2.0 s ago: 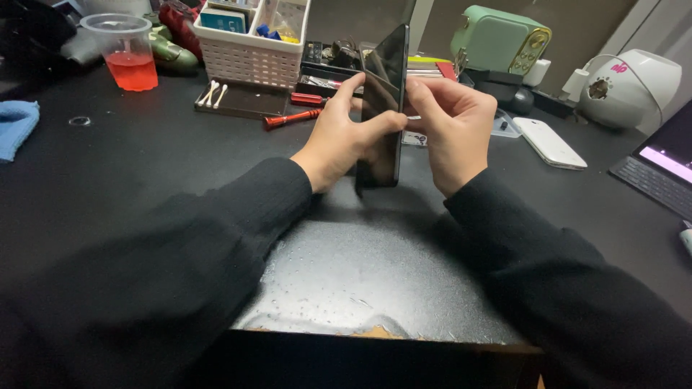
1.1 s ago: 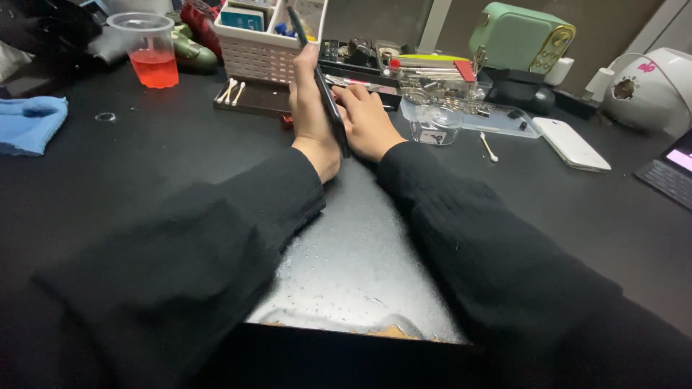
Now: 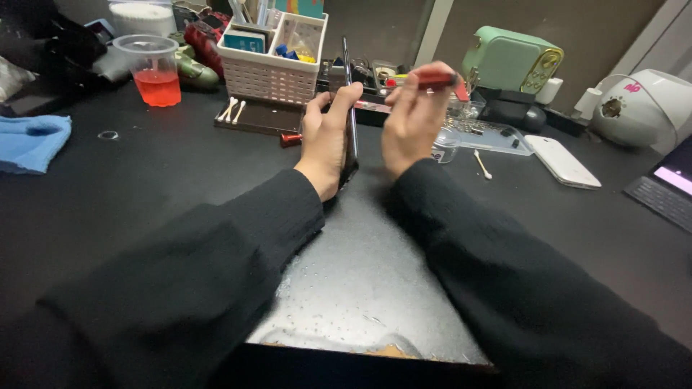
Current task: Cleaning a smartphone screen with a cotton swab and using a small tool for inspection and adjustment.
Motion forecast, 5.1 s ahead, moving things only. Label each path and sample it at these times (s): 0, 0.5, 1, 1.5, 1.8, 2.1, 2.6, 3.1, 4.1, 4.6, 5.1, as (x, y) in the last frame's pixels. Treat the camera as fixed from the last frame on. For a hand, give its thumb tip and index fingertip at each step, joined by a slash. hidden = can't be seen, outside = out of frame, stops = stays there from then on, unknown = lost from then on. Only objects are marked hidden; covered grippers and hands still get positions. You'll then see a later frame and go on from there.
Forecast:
black smartphone: (350, 108) (368, 120) (369, 120) (369, 122) (365, 124) (367, 127) (370, 122) (368, 123) (365, 146) (367, 139) (379, 136)
screwdriver with thick red and black handle: (426, 81) (496, 105) (489, 104) (469, 113) (432, 132) (430, 138) (420, 146) (420, 146) (470, 95) (501, 80) (512, 80)
left hand: (356, 87)/(336, 94) (394, 118)/(346, 87) (396, 120)/(343, 83) (395, 122)/(342, 81) (403, 121)/(337, 85) (404, 131)/(336, 87) (403, 130)/(350, 91) (404, 127)/(349, 94) (399, 151)/(353, 126) (400, 138)/(363, 118) (405, 130)/(387, 118)
right hand: (414, 75)/(413, 74) (483, 89)/(487, 90) (474, 93)/(485, 94) (450, 101)/(463, 100) (420, 112)/(429, 124) (417, 116)/(426, 132) (407, 121)/(385, 115) (405, 117)/(381, 108) (448, 91)/(433, 100) (477, 78)/(454, 86) (488, 75)/(462, 81)

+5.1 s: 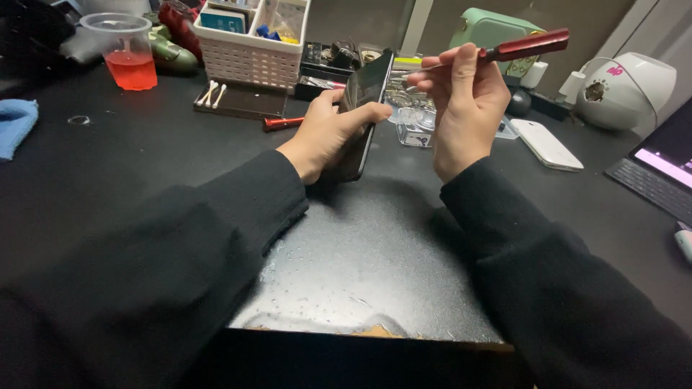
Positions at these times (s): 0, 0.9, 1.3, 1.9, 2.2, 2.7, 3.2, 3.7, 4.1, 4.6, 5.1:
black smartphone: (360, 117) (365, 134) (368, 140) (366, 143) (368, 137) (353, 118) (319, 100) (331, 103) (330, 101) (350, 102) (345, 98)
screwdriver with thick red and black handle: (492, 54) (465, 52) (459, 58) (458, 56) (463, 55) (523, 47) (406, 117) (389, 151) (390, 147) (405, 134) (406, 136)
left hand: (386, 110)/(369, 99) (395, 139)/(371, 108) (398, 142)/(379, 118) (395, 137)/(380, 121) (391, 120)/(380, 124) (369, 81)/(371, 118) (308, 45)/(318, 105) (318, 47)/(366, 84) (316, 48)/(377, 93) (342, 69)/(358, 87) (342, 73)/(353, 90)
right hand: (468, 49)/(443, 58) (445, 54)/(432, 75) (440, 58)/(428, 81) (440, 52)/(428, 86) (446, 51)/(430, 80) (500, 36)/(468, 52) (389, 90)/(408, 114) (348, 122)/(385, 132) (349, 120)/(390, 133) (361, 106)/(391, 122) (353, 112)/(386, 125)

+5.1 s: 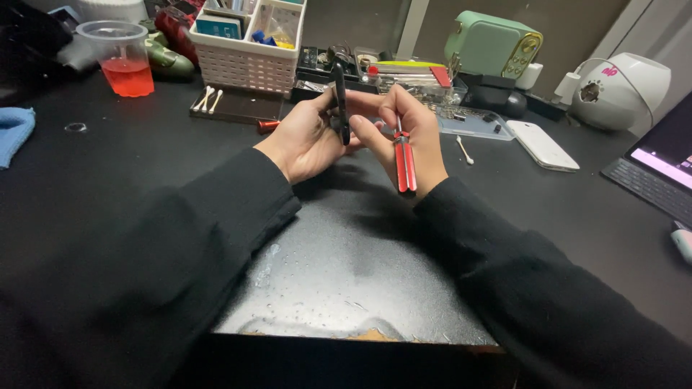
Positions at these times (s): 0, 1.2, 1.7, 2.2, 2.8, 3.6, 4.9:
black smartphone: (341, 103) (366, 67) (360, 74) (345, 69) (347, 100) (357, 134) (358, 134)
screwdriver with thick red and black handle: (401, 140) (466, 125) (457, 122) (453, 119) (463, 133) (452, 138) (452, 136)
left hand: (338, 77)/(349, 95) (365, 86)/(371, 89) (354, 81)/(360, 79) (354, 79)/(342, 85) (361, 119)/(333, 140) (382, 157)/(379, 109) (388, 161)/(384, 112)
right hand: (348, 117)/(381, 129) (425, 88)/(439, 113) (405, 88)/(435, 110) (402, 104)/(428, 103) (411, 134)/(440, 132) (399, 141)/(410, 136) (404, 146)/(413, 140)

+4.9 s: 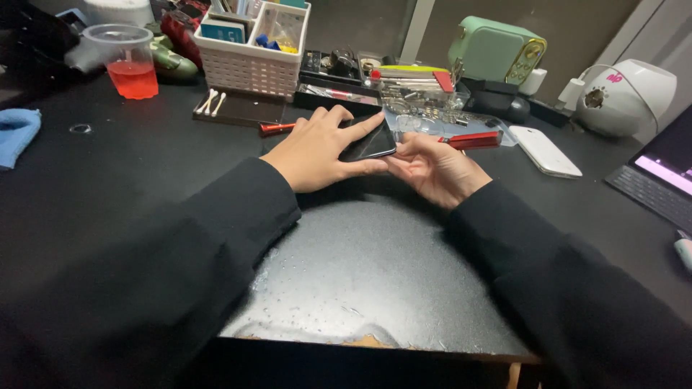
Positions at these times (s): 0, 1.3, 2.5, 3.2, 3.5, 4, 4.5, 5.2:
black smartphone: (357, 138) (353, 117) (364, 124) (362, 117) (362, 126) (354, 106) (366, 103) (375, 111)
screwdriver with thick red and black handle: (451, 142) (445, 144) (427, 165) (432, 158) (421, 165) (420, 173) (492, 171) (462, 168)
left hand: (386, 166)/(382, 117) (386, 147)/(374, 66) (380, 165)/(383, 73) (384, 161)/(365, 70) (386, 118)/(350, 90) (402, 106)/(331, 79) (384, 133)/(353, 68) (387, 147)/(369, 74)
right hand: (403, 152)/(413, 145) (386, 147)/(423, 142) (385, 167)/(426, 155) (381, 152)/(419, 156) (378, 161)/(411, 161) (376, 160)/(414, 164) (478, 108)/(451, 104) (420, 117)/(418, 119)

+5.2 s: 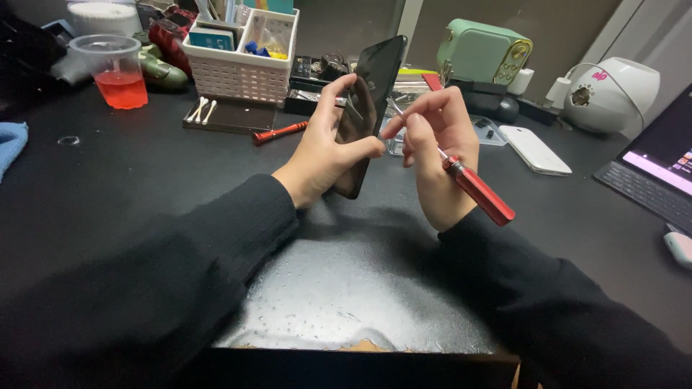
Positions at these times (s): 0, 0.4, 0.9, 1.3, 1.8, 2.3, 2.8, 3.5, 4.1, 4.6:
black smartphone: (368, 113) (368, 112) (365, 112) (366, 113) (365, 118) (373, 123) (367, 119) (371, 123) (373, 123) (357, 139)
screwdriver with thick red and black handle: (454, 166) (453, 169) (450, 169) (450, 169) (453, 163) (483, 148) (484, 152) (462, 157) (461, 156) (477, 129)
left hand: (380, 148)/(360, 77) (379, 147)/(356, 72) (377, 147)/(355, 74) (377, 146)/(355, 75) (374, 154)/(351, 77) (383, 151)/(368, 91) (382, 149)/(353, 83) (383, 156)/(359, 82) (385, 160)/(358, 79) (391, 160)/(345, 122)
right hand: (411, 118)/(410, 120) (409, 119)/(411, 120) (406, 122)/(408, 124) (406, 121)/(408, 121) (407, 131)/(406, 134) (425, 119)/(425, 123) (432, 118)/(430, 118) (417, 114)/(419, 114) (426, 105)/(428, 108) (431, 110)/(417, 124)

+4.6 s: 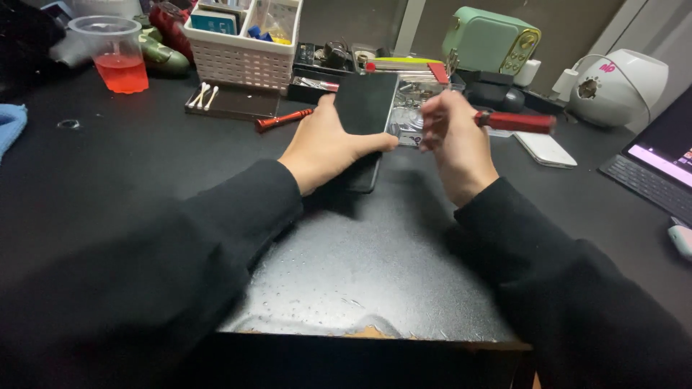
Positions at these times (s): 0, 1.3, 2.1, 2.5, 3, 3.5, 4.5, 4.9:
black smartphone: (362, 128) (350, 127) (368, 134) (367, 136) (362, 159) (370, 176) (375, 171) (376, 164)
screwdriver with thick red and black handle: (484, 119) (524, 67) (513, 67) (515, 67) (487, 85) (458, 123) (476, 114) (474, 113)
left hand: (396, 149)/(350, 110) (364, 109)/(367, 136) (379, 132)/(360, 146) (381, 138)/(363, 149) (389, 175)/(367, 157) (396, 201)/(360, 161) (400, 182)/(359, 164) (400, 174)/(356, 161)
right hand: (438, 98)/(423, 113) (512, 47)/(502, 66) (506, 40)/(498, 68) (506, 42)/(496, 67) (472, 61)/(468, 101) (440, 109)/(436, 139) (463, 90)/(448, 126) (463, 88)/(449, 126)

